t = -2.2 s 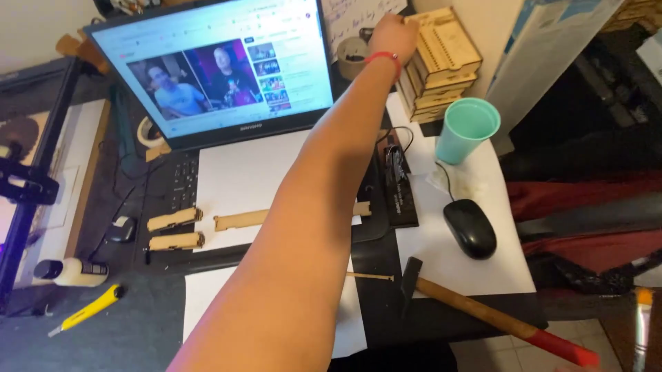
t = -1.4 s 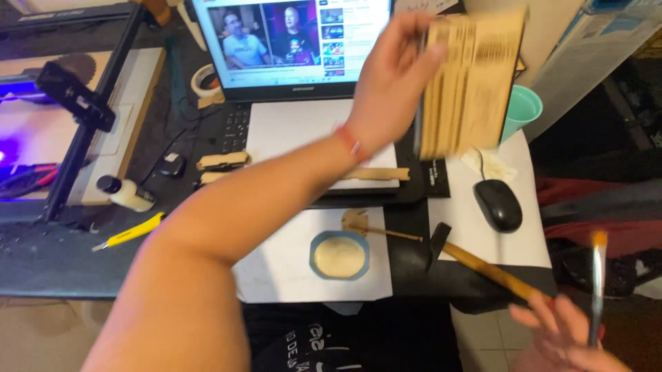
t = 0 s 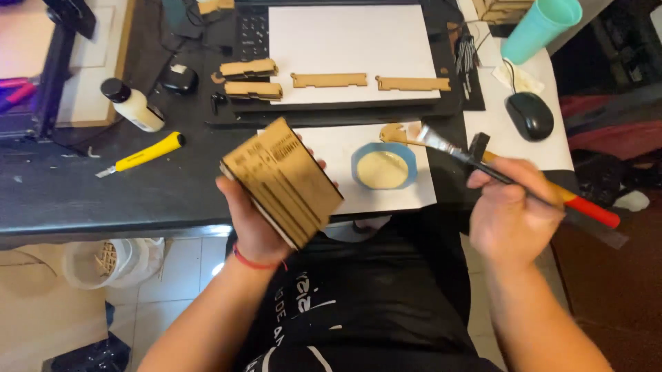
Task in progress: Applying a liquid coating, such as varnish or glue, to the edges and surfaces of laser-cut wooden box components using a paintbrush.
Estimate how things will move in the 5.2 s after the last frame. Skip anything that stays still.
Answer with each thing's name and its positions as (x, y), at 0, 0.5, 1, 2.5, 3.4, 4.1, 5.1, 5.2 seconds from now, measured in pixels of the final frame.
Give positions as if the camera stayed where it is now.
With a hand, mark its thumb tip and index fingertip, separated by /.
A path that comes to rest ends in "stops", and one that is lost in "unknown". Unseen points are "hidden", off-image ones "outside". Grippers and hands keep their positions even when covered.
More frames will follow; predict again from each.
engraved wooden score box: (282, 183) (309, 171) (316, 173) (311, 232) (305, 228) (302, 215) (314, 229) (313, 228)
black-handled paintbrush: (512, 183) (487, 161) (456, 158) (460, 300) (470, 328) outside (467, 254) (461, 290)
left hand: (224, 186)/(303, 147) (263, 156)/(319, 134) (273, 150)/(337, 143) (240, 203)/(348, 188) (233, 197)/(344, 189) (227, 184)/(336, 168) (251, 190)/(342, 184) (250, 189)/(345, 186)
right hand: (511, 190)/(499, 169) (457, 160)/(454, 159) (434, 167)/(430, 162) (409, 280)/(402, 256) (392, 312)/(385, 296) (388, 336)/(385, 321) (405, 247)/(395, 229) (396, 267)/(390, 253)

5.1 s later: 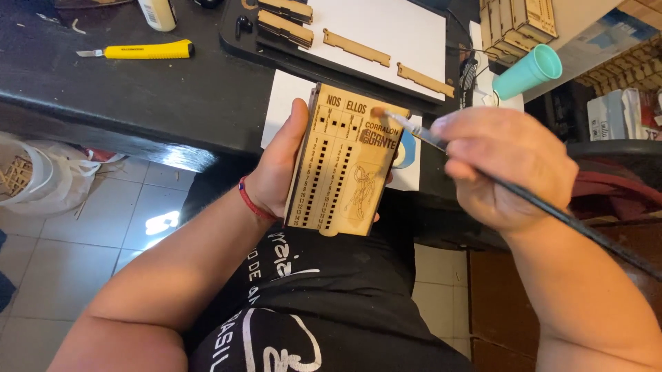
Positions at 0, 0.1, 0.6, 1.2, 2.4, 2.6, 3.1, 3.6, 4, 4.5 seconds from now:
engraved wooden score box: (345, 160) (345, 159) (347, 168) (349, 172) (364, 179) (361, 186) (361, 187) (362, 192) stops
black-handled paintbrush: (509, 188) (497, 217) (537, 224) (493, 241) (455, 242) (463, 236) (478, 234) (500, 230) (490, 253) (510, 246)
left hand: (298, 103)/(384, 125) (297, 102)/(386, 128) (302, 106)/(394, 137) (302, 113)/(397, 144) (324, 130)/(387, 165) (310, 120)/(387, 164) (317, 130)/(387, 154) (330, 128)/(398, 162) (330, 125)/(400, 166) (326, 123)/(404, 169)
right hand: (451, 179)/(444, 163) (439, 194)/(434, 182) (469, 199)/(464, 188) (449, 211)/(458, 196) (412, 214)/(411, 198) (419, 211)/(419, 197) (435, 216)/(429, 211) (448, 221)/(436, 215) (431, 224)/(429, 214) (450, 211)/(447, 205)

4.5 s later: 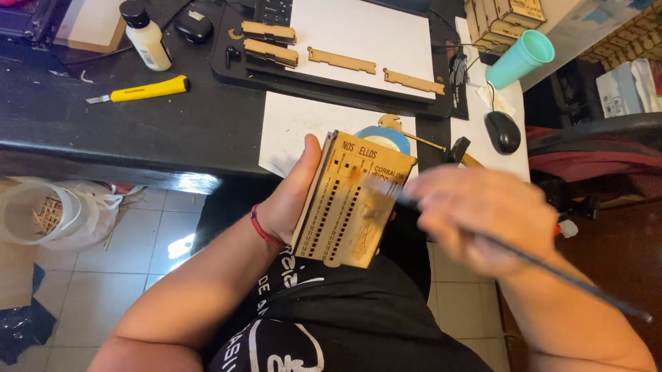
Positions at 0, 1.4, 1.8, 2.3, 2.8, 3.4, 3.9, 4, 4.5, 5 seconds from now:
black-handled paintbrush: (491, 240) (526, 225) (483, 288) (465, 276) (464, 259) (480, 235) (475, 227) (481, 215) (484, 206) (518, 222)
left hand: (308, 138)/(390, 172) (307, 127)/(404, 169) (308, 129)/(395, 174) (312, 132)/(394, 175) (313, 134)/(393, 176) (321, 135)/(398, 178) (325, 141)/(396, 180) (325, 141)/(394, 178) (324, 141)/(393, 173) (318, 135)/(400, 170)
right hand: (430, 211)/(427, 205) (490, 230)/(474, 224) (481, 273)/(442, 252) (457, 257)/(414, 238) (427, 221)/(421, 220) (420, 216)/(418, 207) (411, 209)/(406, 200) (425, 208)/(417, 203) (422, 206)/(421, 206) (449, 210)/(443, 214)

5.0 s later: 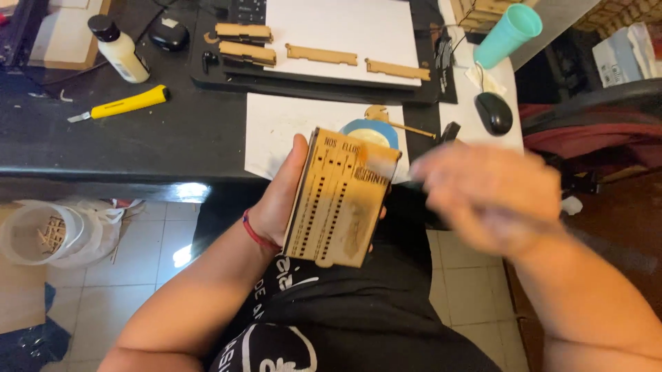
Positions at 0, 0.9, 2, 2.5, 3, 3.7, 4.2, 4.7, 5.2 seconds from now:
engraved wooden score box: (341, 198) (335, 192) (311, 171) (315, 174) (321, 168) (323, 160) (323, 158) (318, 157) (316, 156)
black-handled paintbrush: (502, 212) (505, 240) (438, 147) (457, 136) (428, 234) (427, 210) (462, 187) (470, 194) (456, 243)
left hand: (297, 139)/(385, 166) (281, 133)/(378, 151) (268, 129)/(329, 134) (270, 133)/(336, 137) (266, 130)/(341, 129) (264, 120)/(349, 121) (263, 115)/(352, 117) (257, 115)/(351, 121) (257, 116)/(348, 118)
right hand: (431, 205)/(426, 210) (458, 229)/(453, 218) (416, 143)/(416, 143) (459, 128)/(449, 136) (396, 221)/(395, 214) (384, 201)/(383, 194) (403, 185)/(400, 180) (403, 191)/(399, 188) (395, 235)/(396, 228)

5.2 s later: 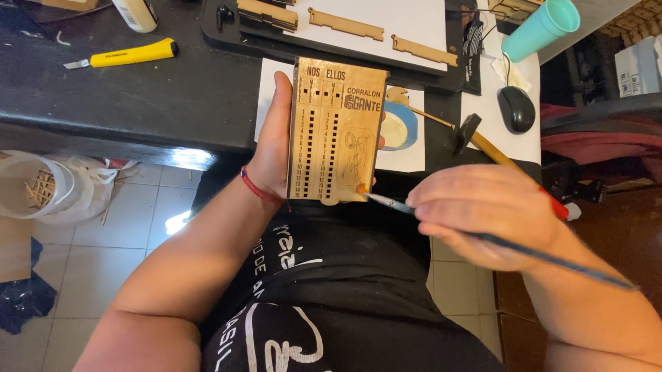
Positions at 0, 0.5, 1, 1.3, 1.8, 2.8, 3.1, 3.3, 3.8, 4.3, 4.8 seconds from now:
engraved wooden score box: (336, 130) (338, 126) (340, 126) (342, 124) (341, 126) (344, 119) (349, 119) (354, 121) (347, 117) (350, 110) (358, 116)
black-handled paintbrush: (486, 238) (481, 239) (520, 200) (505, 231) (489, 210) (498, 228) (493, 236) (491, 194) (502, 223) (506, 199) (495, 193)
left hand: (278, 78)/(375, 92) (275, 74)/(378, 90) (280, 71)/(380, 88) (280, 71)/(382, 86) (278, 67)/(387, 88) (276, 62)/(393, 87) (282, 58)/(392, 75) (290, 62)/(399, 86) (280, 54)/(391, 78) (283, 51)/(393, 72) (295, 54)/(399, 78)
right hand: (420, 223)/(420, 216) (418, 221)/(417, 213) (449, 180)/(444, 176) (435, 222)/(435, 218) (451, 201)/(448, 201) (433, 215)/(431, 207) (434, 211)/(429, 208) (445, 194)/(443, 192) (437, 209)/(432, 200) (442, 191)/(437, 184) (439, 181)/(431, 182)

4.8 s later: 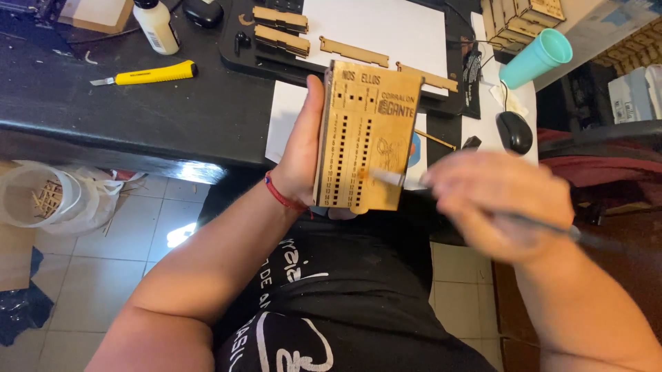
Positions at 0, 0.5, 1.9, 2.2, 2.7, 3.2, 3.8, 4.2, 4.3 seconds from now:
engraved wooden score box: (367, 137) (368, 142) (366, 145) (365, 143) (364, 148) (365, 157) stops
black-handled paintbrush: (496, 212) (509, 254) (457, 270) (492, 244) (477, 272) (519, 232) (542, 234) (526, 272) (512, 279)
left hand: (311, 81)/(406, 104) (317, 84)/(409, 108) (315, 88)/(406, 115) (316, 85)/(406, 112) (313, 88)/(404, 114) (317, 92)/(409, 118) (321, 87)/(416, 118) (318, 88)/(413, 117) (314, 89)/(410, 116)
right hand: (444, 200)/(436, 200) (448, 242)/(437, 239) (389, 258)/(389, 243) (415, 220)/(413, 215) (407, 232)/(400, 229) (451, 202)/(440, 205) (488, 224)/(479, 228) (479, 238)/(465, 240) (470, 255)/(454, 255)

